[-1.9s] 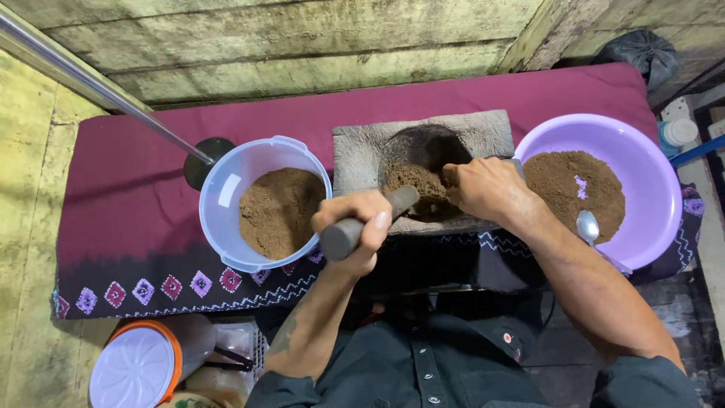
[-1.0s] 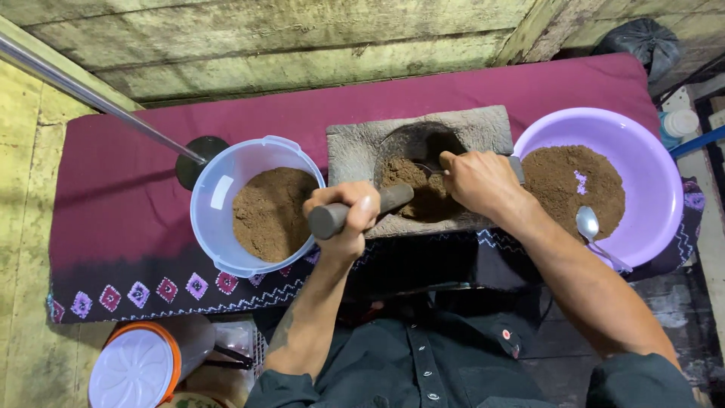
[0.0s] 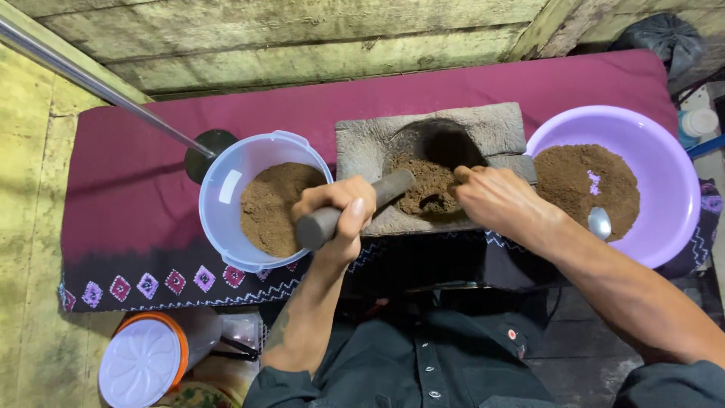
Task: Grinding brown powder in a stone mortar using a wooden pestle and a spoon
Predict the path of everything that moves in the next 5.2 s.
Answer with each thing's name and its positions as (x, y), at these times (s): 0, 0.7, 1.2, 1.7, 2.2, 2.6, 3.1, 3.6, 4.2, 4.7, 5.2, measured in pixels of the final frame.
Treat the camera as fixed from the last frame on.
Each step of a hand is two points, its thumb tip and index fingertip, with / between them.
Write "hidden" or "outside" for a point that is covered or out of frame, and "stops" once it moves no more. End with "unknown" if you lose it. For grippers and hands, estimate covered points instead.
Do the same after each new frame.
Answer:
dark wooden pestle: (359, 206) (390, 198) (344, 218) (382, 183) (342, 194) (344, 209) (341, 219) (349, 225) stops
metal spoon: (455, 187) (476, 163) (435, 192) (458, 200) (448, 215) (460, 180) (455, 175) (440, 170) (451, 175) (448, 173) (460, 172)
left hand: (367, 195)/(355, 227) (418, 180)/(404, 206) (349, 213)/(339, 243) (401, 165)/(393, 188) (339, 180)/(338, 210) (342, 200)/(341, 230) (339, 212)/(335, 241) (342, 217)/(338, 246) (347, 215)/(345, 243) stops
right hand: (471, 195)/(472, 203) (499, 182)/(501, 177) (454, 195)/(452, 194) (482, 220)/(490, 214) (466, 213)/(470, 228) (471, 174)/(481, 179) (466, 155)/(470, 157) (453, 160)/(459, 158) (457, 182)/(469, 184) (457, 178)/(470, 174) (473, 179)/(486, 173)

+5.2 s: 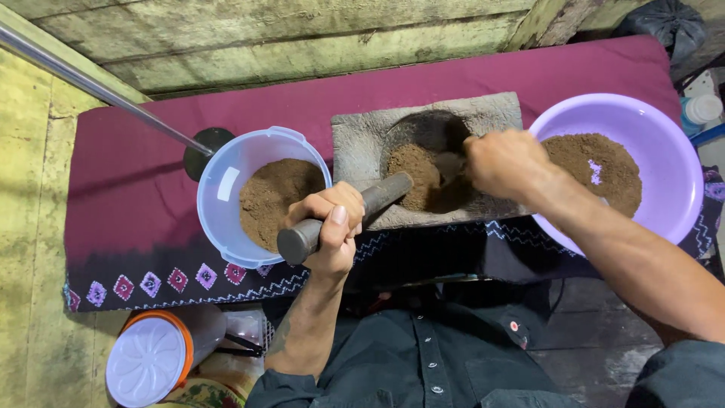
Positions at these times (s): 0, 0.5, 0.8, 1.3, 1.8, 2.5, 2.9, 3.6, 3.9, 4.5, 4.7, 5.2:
dark wooden pestle: (347, 215) (369, 197) (392, 178) (404, 188) (363, 205) (384, 196) (414, 194) (340, 229) (341, 226) (328, 231) (332, 226) (366, 201)
metal spoon: (460, 164) (470, 161) (468, 156) (466, 155) (468, 156) (465, 157) (464, 157) (458, 150) (452, 159) (432, 174) (432, 174) (468, 162)
left hand: (344, 207)/(343, 235) (391, 185)/(380, 202) (411, 156)/(404, 184) (424, 171)/(414, 201) (377, 187)/(364, 222) (402, 176)/(388, 213) (431, 180)/(422, 203) (335, 224)/(336, 252) (336, 222)/(337, 250) (321, 230)/(324, 253) (321, 225)/(323, 247) (380, 188)/(373, 215)
right hand: (474, 171)/(486, 165) (492, 171)/(500, 170) (484, 168)/(493, 161) (484, 165)/(493, 161) (485, 164)/(494, 160) (485, 164)/(493, 162) (481, 167)/(488, 164) (485, 149)/(485, 147) (475, 168)/(488, 171) (443, 165)/(441, 157) (435, 170)/(427, 153) (492, 173)/(502, 170)

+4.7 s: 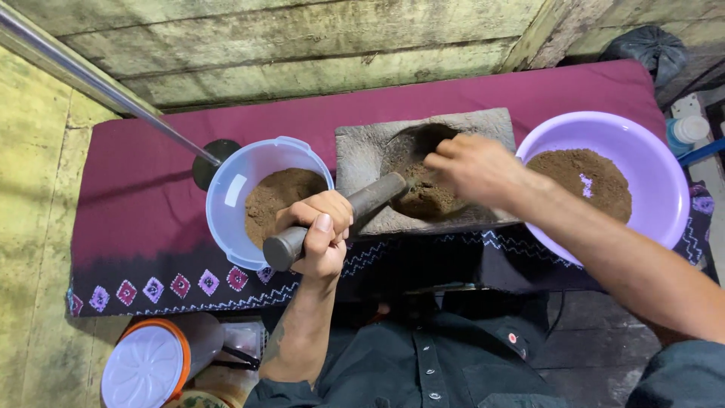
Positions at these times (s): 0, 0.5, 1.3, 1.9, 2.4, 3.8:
dark wooden pestle: (338, 219) (369, 200) (403, 210) (374, 231) (393, 196) (395, 240)
metal spoon: (431, 181) (465, 171) (464, 162) stops
left hand: (328, 216)/(329, 240) (382, 188)/(375, 214) (423, 199)/(407, 221) (369, 225)/(358, 251) (412, 181)/(403, 204) (409, 230)/(391, 262)
right hand: (434, 177)/(426, 161) (487, 180)/(497, 179) (483, 174)/(498, 176) (483, 177)/(496, 178) (483, 174)/(495, 174) (482, 173)/(494, 172)

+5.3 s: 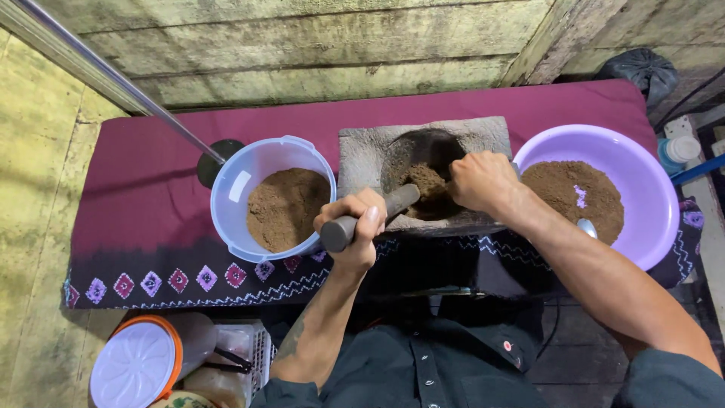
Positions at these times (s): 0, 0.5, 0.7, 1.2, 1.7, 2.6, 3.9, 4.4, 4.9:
dark wooden pestle: (372, 215) (363, 218) (362, 218) (362, 218) (366, 213) (381, 188) (391, 210) (373, 213) (386, 192)
metal spoon: (450, 185) (445, 180) (446, 163) (449, 179) (452, 194) (459, 194) (460, 187) stops
left hand: (381, 203)/(374, 233) (372, 211)/(368, 239) (372, 212)/(368, 239) (371, 210)/(369, 239) (375, 201)/(368, 232) (389, 169)/(383, 194) (411, 203)/(400, 218) (387, 198)/(374, 226) (402, 177)/(395, 200)
right hand: (458, 185)/(470, 188) (458, 185)/(466, 187) (462, 155)/(469, 155) (467, 175)/(477, 183) (466, 189)/(479, 192) (477, 198)/(492, 202) (477, 198)/(498, 202) stops

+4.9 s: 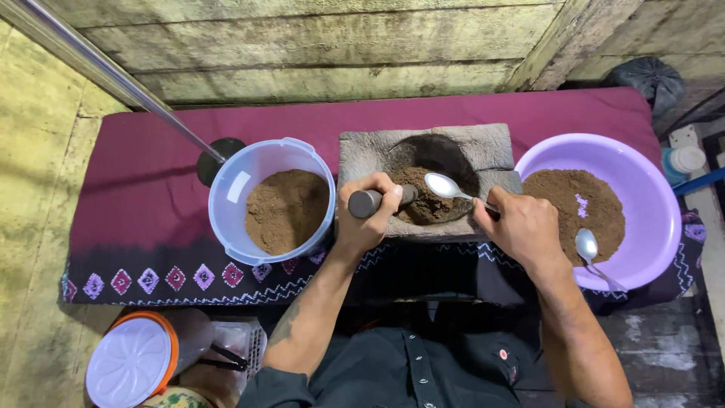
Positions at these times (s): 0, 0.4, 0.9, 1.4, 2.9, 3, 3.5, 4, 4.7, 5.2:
dark wooden pestle: (383, 199) (372, 231) (386, 219) (334, 229) (345, 223) (346, 222) (347, 220) (354, 216) (374, 203) (405, 213)
metal spoon: (463, 195) (461, 193) (464, 173) (441, 174) (432, 186) (443, 175) (446, 174) (459, 181) (458, 179) (458, 175)
left hand: (399, 184)/(391, 208) (384, 220)/(369, 253) (402, 208)/(390, 230) (335, 224)/(331, 253) (351, 216)/(345, 244) (352, 215)/(347, 243) (355, 213)/(352, 242) (365, 206)/(358, 235) (391, 188)/(379, 215) (436, 205)/(423, 226)
right hand: (477, 205)/(498, 211) (477, 204)/(496, 210) (483, 189)/(485, 190) (462, 179)/(468, 175) (449, 185)/(465, 193) (470, 172)/(486, 180) (472, 174)/(481, 179) (477, 192)/(490, 194) (472, 190)/(485, 189) (471, 190)/(485, 189)

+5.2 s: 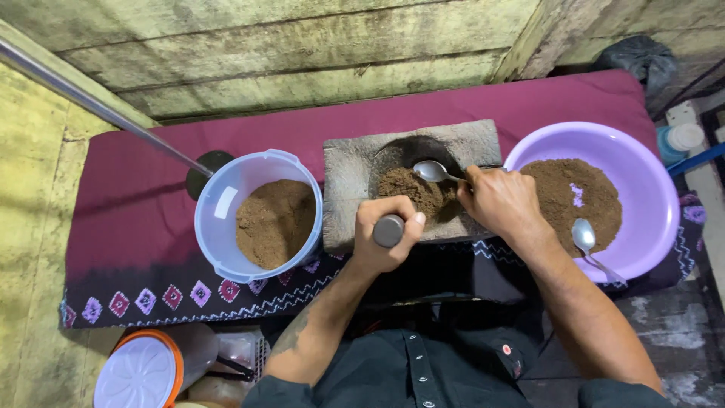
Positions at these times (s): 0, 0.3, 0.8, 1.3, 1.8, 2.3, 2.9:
dark wooden pestle: (392, 224) (360, 206) (376, 179) (336, 218) (368, 223) (394, 230) (440, 238)
left hand: (424, 214)/(411, 237) (377, 184)/(368, 207) (396, 157)/(390, 183) (339, 201)/(331, 233) (389, 209)/(372, 238) (425, 214)/(410, 243) (482, 246)/(459, 261)

